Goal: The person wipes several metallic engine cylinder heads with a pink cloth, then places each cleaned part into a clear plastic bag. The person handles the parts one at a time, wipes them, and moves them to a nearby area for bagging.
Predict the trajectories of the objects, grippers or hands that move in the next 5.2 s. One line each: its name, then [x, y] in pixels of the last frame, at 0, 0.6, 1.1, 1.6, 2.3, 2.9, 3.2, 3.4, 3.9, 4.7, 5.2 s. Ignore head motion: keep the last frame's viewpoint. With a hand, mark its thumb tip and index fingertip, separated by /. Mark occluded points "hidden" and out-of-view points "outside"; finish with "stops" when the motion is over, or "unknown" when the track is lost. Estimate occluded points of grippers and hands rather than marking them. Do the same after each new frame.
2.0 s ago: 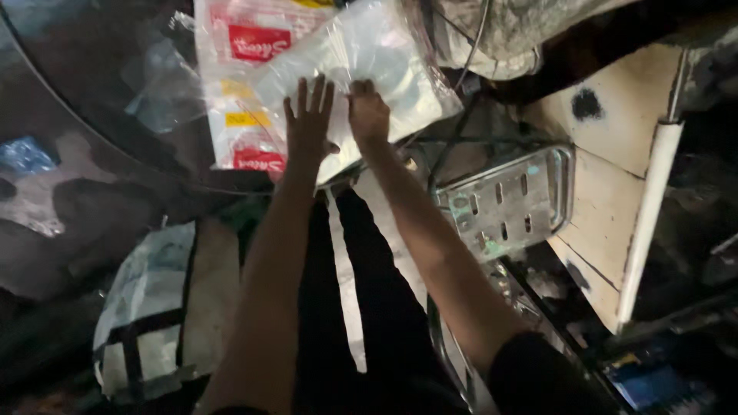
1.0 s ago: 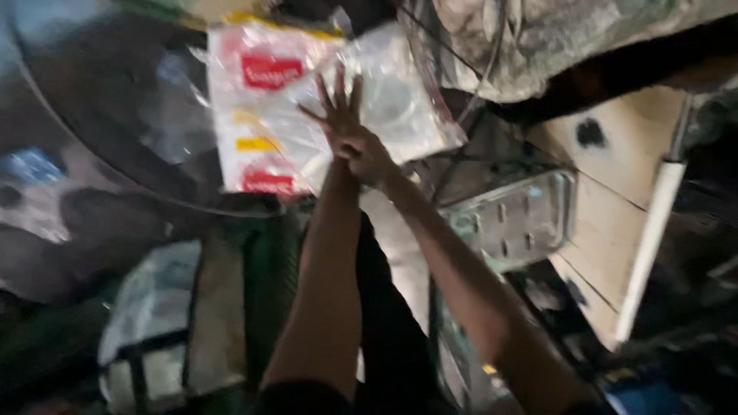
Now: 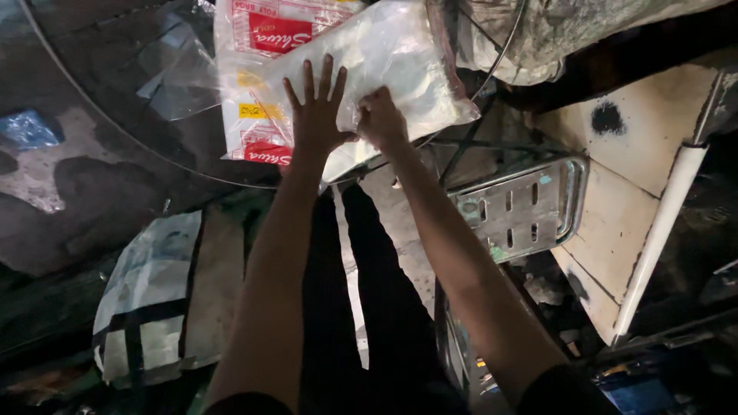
clear plastic bag: hidden hidden [313, 189] [299, 358] outside outside outside outside outside outside outside
left hand: [359, 138]/[343, 65] [347, 153]/[330, 122] [349, 203]/[335, 181] [317, 358]/[328, 315] outside outside outside outside outside outside outside
right hand: [364, 111]/[361, 106] [380, 91]/[380, 65] [372, 103]/[373, 97] [348, 380]/[359, 362] outside outside outside outside outside outside outside

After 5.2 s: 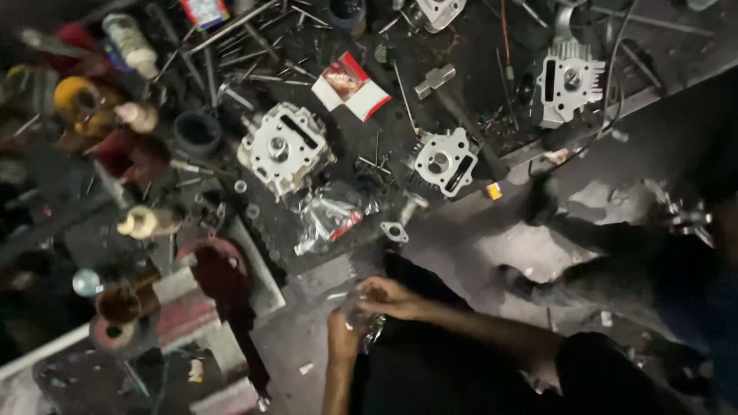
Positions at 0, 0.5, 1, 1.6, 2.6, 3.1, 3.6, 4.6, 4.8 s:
clear plastic bag: [362, 317] [334, 326] [337, 359] [331, 363] [422, 257] [421, 177] [453, 166] hidden hidden
cylinder head with dark fins and intake pipe: [442, 164] [442, 164] [446, 163] [370, 353] [428, 242] [419, 156] [453, 140] hidden hidden
left hand: [359, 314]/[359, 301] [359, 321]/[357, 317] [316, 342]/[321, 335] [328, 307]/[332, 303] [454, 370]/[461, 362] [484, 272]/[490, 263] [364, 311]/[363, 298] outside outside
right hand: [365, 301]/[362, 290] [381, 300]/[380, 274] [411, 192]/[410, 187] [427, 398]/[418, 358] [441, 315]/[436, 299] [450, 216]/[438, 208] [476, 228]/[467, 221] outside outside

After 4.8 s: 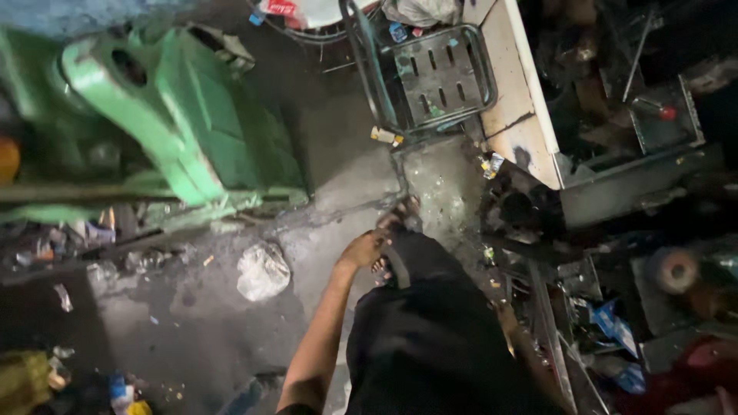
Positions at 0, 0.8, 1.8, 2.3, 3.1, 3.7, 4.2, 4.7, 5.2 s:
clear plastic bag: hidden hidden hidden outside outside [372, 34] [355, 90] [354, 93] [358, 69]
left hand: [388, 242]/[387, 232] [314, 21]/[315, 24] outside outside outside outside outside outside outside
right hand: [465, 274]/[462, 262] [348, 33]/[360, 18] [342, 40]/[347, 34] outside outside [380, 19]/[385, 29] [345, 89]/[353, 91] [344, 93]/[352, 95] [370, 59]/[380, 64]

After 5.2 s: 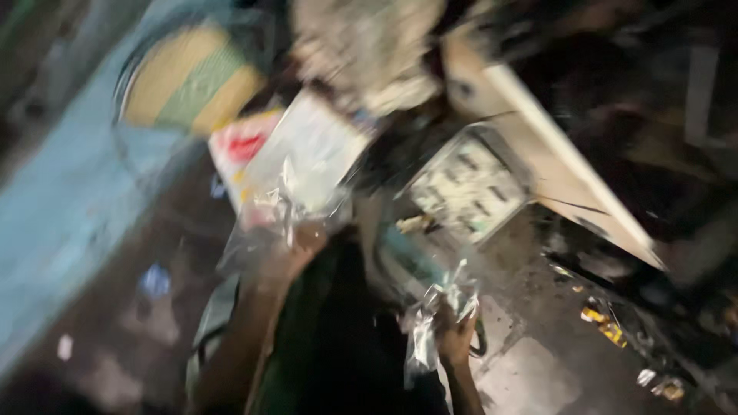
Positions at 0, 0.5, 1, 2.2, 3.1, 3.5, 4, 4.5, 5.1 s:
clear plastic bag: [438, 320] outside outside outside hidden hidden hidden hidden hidden
clear plastic bag: [283, 231] outside outside hidden outside outside outside outside outside
left hand: [291, 196]/[292, 167] outside outside outside outside outside outside outside outside
right hand: [443, 303]/[449, 290] outside outside outside outside outside outside outside outside

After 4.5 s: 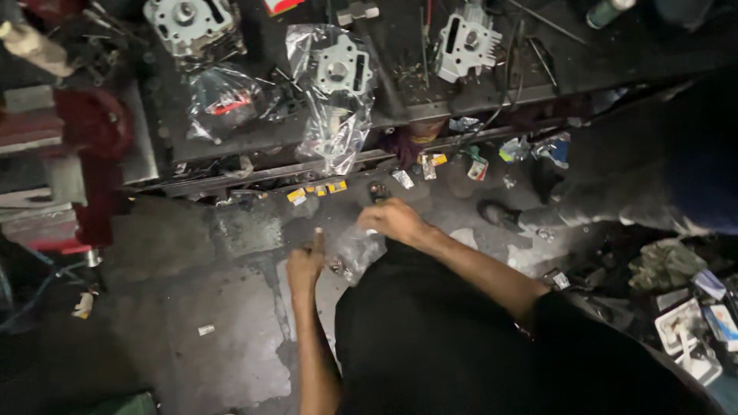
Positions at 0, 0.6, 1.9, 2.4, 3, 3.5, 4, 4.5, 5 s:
clear plastic bag: [352, 251] [381, 197] [378, 185] [411, 196] [366, 218] [341, 253] [311, 287] [270, 274] [298, 179]
silver finned cylinder head with intake pipe: [468, 43] [468, 43] [468, 43] [468, 43] [468, 43] [468, 43] [450, 73] [468, 83] [396, 173]
left hand: [321, 233]/[320, 245] [368, 193]/[372, 191] [345, 159]/[333, 140] [391, 187]/[392, 185] [365, 188]/[357, 179] [329, 215]/[321, 220] [295, 259]/[291, 253] [239, 231]/[245, 248] [389, 98]/[371, 125]
right hand: [365, 228]/[363, 223] [402, 153]/[401, 138] [419, 151]/[412, 147] [413, 158]/[408, 155] [392, 190]/[392, 185] [481, 9]/outside [496, 56]/[491, 40] [499, 119]/[488, 105] [441, 209]/[437, 171]

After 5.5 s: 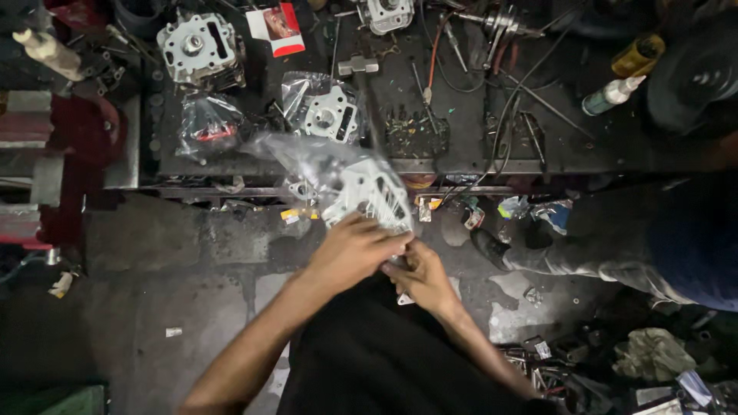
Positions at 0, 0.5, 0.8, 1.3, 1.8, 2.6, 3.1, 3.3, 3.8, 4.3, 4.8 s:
clear plastic bag: hidden hidden hidden hidden hidden hidden hidden hidden [337, 275] [315, 288] [281, 295]
clear plastic bag: [334, 179] [419, 165] [435, 156] [445, 180] [459, 173] [467, 148] [481, 144] stops
silver finned cylinder head with intake pipe: [371, 202] [421, 190] [441, 174] [467, 195] [481, 166] [482, 122] [488, 122] stops
left hand: [381, 253]/[400, 234] [398, 247]/[403, 246] [410, 263]/[420, 259] [394, 193]/[394, 181] [401, 225]/[386, 191] [386, 250]/[392, 242] [364, 272]/[368, 259] [361, 263]/[364, 254] [343, 271]/[346, 247] [320, 285]/[309, 255] [276, 281]/[285, 293]
right hand: [384, 268]/[388, 247] [403, 250]/[414, 231] [420, 238]/[425, 219] [423, 251]/[427, 231] [435, 225]/[455, 202] [473, 171]/[475, 166] [435, 170]/[433, 170] [437, 154]/[433, 159] [360, 264]/[352, 260] [321, 283]/[322, 276] [284, 249]/[284, 237]

